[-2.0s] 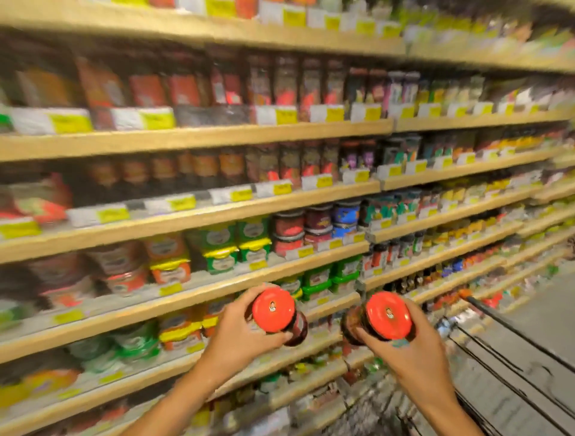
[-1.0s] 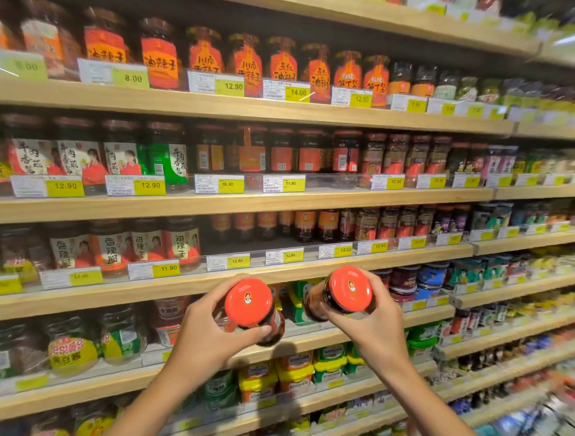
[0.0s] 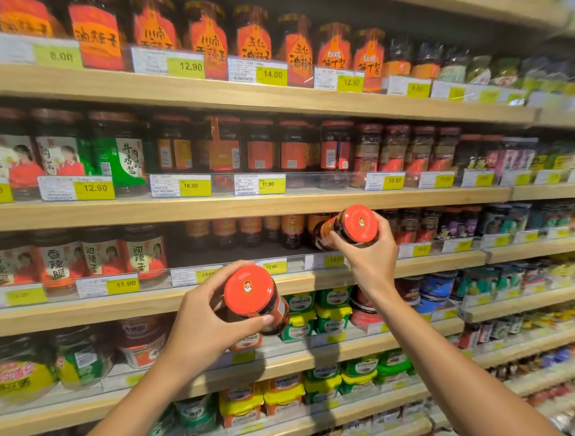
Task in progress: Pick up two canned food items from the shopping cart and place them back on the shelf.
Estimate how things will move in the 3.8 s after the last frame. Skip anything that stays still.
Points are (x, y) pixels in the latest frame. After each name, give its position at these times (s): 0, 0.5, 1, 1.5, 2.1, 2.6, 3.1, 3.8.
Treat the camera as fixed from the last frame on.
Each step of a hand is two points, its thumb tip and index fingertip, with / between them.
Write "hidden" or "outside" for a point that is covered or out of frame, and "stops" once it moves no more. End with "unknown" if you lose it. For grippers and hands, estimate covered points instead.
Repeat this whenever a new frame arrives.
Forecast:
red-lidded sauce jar with red label and seal strip: (347, 228) (339, 232) (330, 230) (322, 231) stops
red-lidded sauce jar with red label and seal strip: (256, 298) (257, 297) (249, 293) (240, 265) (262, 239) (279, 237) (286, 235) (296, 233)
left hand: (272, 327)/(253, 266) (269, 328)/(255, 266) (261, 322)/(250, 264) (252, 287)/(235, 235) (277, 259)/(250, 216) (297, 253)/(271, 233) (297, 223)/(273, 226) (283, 248)/(270, 231)
right hand: (332, 233)/(362, 212) (323, 238)/(354, 219) (319, 229)/(340, 232) (316, 229)/(334, 240) (324, 244)/(343, 218) (344, 257)/(355, 231) (345, 259)/(355, 234) (345, 275)/(352, 248)

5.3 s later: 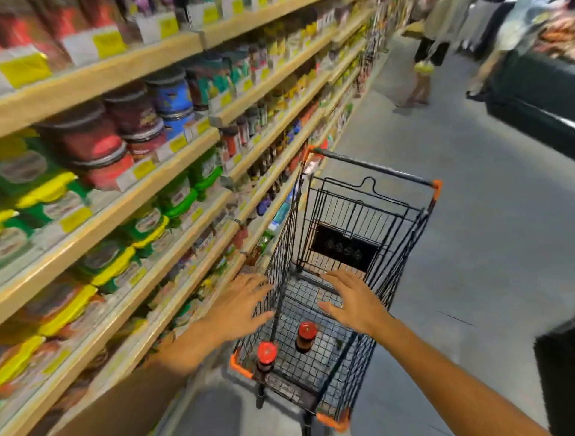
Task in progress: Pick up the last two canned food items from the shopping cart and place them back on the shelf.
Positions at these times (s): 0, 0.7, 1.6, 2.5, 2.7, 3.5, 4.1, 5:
red-lidded sauce jar with orange label: (306, 336) (306, 336) (316, 330) (308, 278) (295, 254) outside hidden outside
red-lidded sauce jar with red and yellow label: (266, 357) hidden (270, 357) (262, 293) (231, 273) outside hidden hidden
left hand: (277, 312)/(273, 283) (282, 332)/(278, 312) (271, 366)/(267, 336) (265, 305)/(261, 278) (240, 287)/(228, 254) outside unknown
right hand: (318, 302)/(324, 277) (318, 339)/(320, 311) (307, 341)/(315, 326) (294, 292)/(310, 270) (281, 277)/(294, 249) outside unknown

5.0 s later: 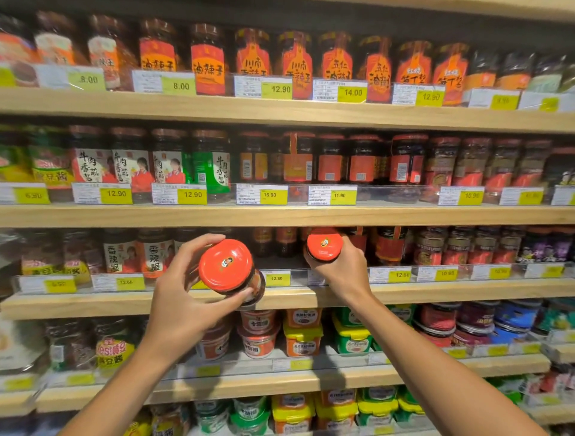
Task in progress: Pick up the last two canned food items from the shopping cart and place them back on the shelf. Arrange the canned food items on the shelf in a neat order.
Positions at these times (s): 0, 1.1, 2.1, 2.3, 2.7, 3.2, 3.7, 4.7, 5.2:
red-lidded sauce jar with orange label: (323, 245) (310, 244) (314, 245) (314, 245) (314, 245) (314, 245) (311, 243) (312, 240) (312, 245)
red-lidded sauce jar with red and yellow label: (233, 272) (240, 251) (268, 241) (270, 246) (277, 245) (274, 247) stops
left hand: (252, 297)/(225, 239) (261, 269)/(232, 224) (281, 253)/(260, 246) (282, 239)/(258, 250) (287, 249)/(269, 256) (275, 275)/(249, 238) (282, 257)/(262, 255) (268, 257)/(261, 264) (273, 263)/(255, 253)
right hand: (305, 257)/(324, 247) (302, 254)/(323, 263) (331, 279)/(344, 247) (330, 279)/(343, 247) (334, 284)/(346, 250) (320, 273)/(331, 241) (298, 260)/(307, 243) (289, 262)/(284, 245) (321, 255)/(325, 254)

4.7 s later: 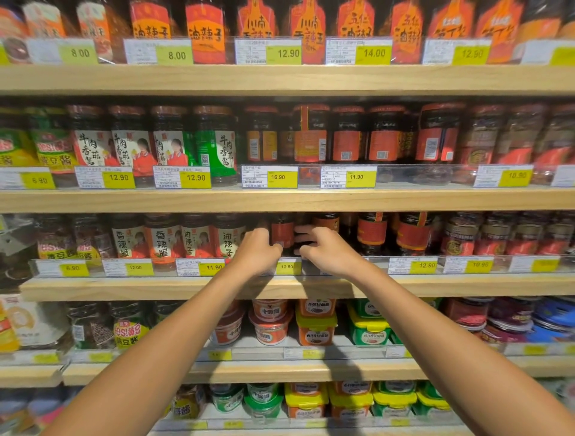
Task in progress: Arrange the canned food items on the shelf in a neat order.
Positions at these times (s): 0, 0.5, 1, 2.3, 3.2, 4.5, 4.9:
left hand: (278, 244)/(270, 252) (282, 250)/(264, 239) (291, 241)/(270, 251) (296, 240)/(273, 253) (281, 245)/(265, 253) (346, 268)/(345, 242) (390, 244)/(371, 247)
right hand: (300, 250)/(296, 232) (335, 242)/(340, 241) (311, 232)/(331, 236) (315, 241)/(337, 233) (323, 243)/(343, 248) (402, 251)/(412, 234) (415, 241)/(436, 233)

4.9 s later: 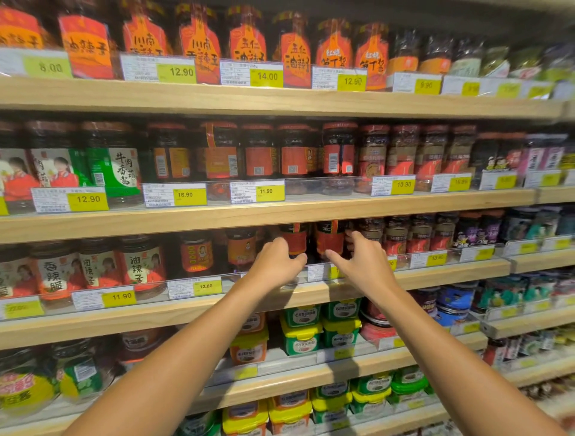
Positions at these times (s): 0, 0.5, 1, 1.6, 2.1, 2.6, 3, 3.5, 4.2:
left hand: (305, 253)/(289, 258) (294, 251)/(282, 256) (301, 252)/(282, 265) (298, 254)/(282, 268) (296, 251)/(279, 264) (296, 253)/(276, 266) (293, 253)/(280, 264) (254, 260)/(254, 239) (177, 168)/(159, 146)
right hand: (326, 249)/(347, 240) (329, 249)/(349, 255) (319, 251)/(346, 257) (317, 251)/(345, 257) (316, 253)/(349, 256) (317, 252)/(349, 256) (313, 250)/(342, 259) (328, 248)/(338, 227) (212, 157)/(236, 140)

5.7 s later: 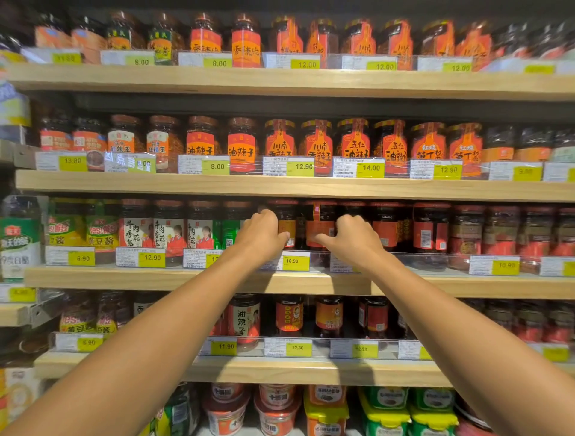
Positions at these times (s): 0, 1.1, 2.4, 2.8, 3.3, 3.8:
dark sauce jar with red label: (385, 228) (387, 229) (394, 229) stops
left hand: (289, 230)/(270, 227) (384, 246)/(373, 223) (388, 268)/(368, 251) (381, 269)/(372, 247) (385, 269)/(385, 245) (384, 275)/(386, 244)
right hand: (313, 233)/(340, 242) (383, 235)/(401, 236) (386, 236)/(411, 242) (387, 234)/(415, 242) (447, 232)/(462, 227) (426, 238)/(459, 250)

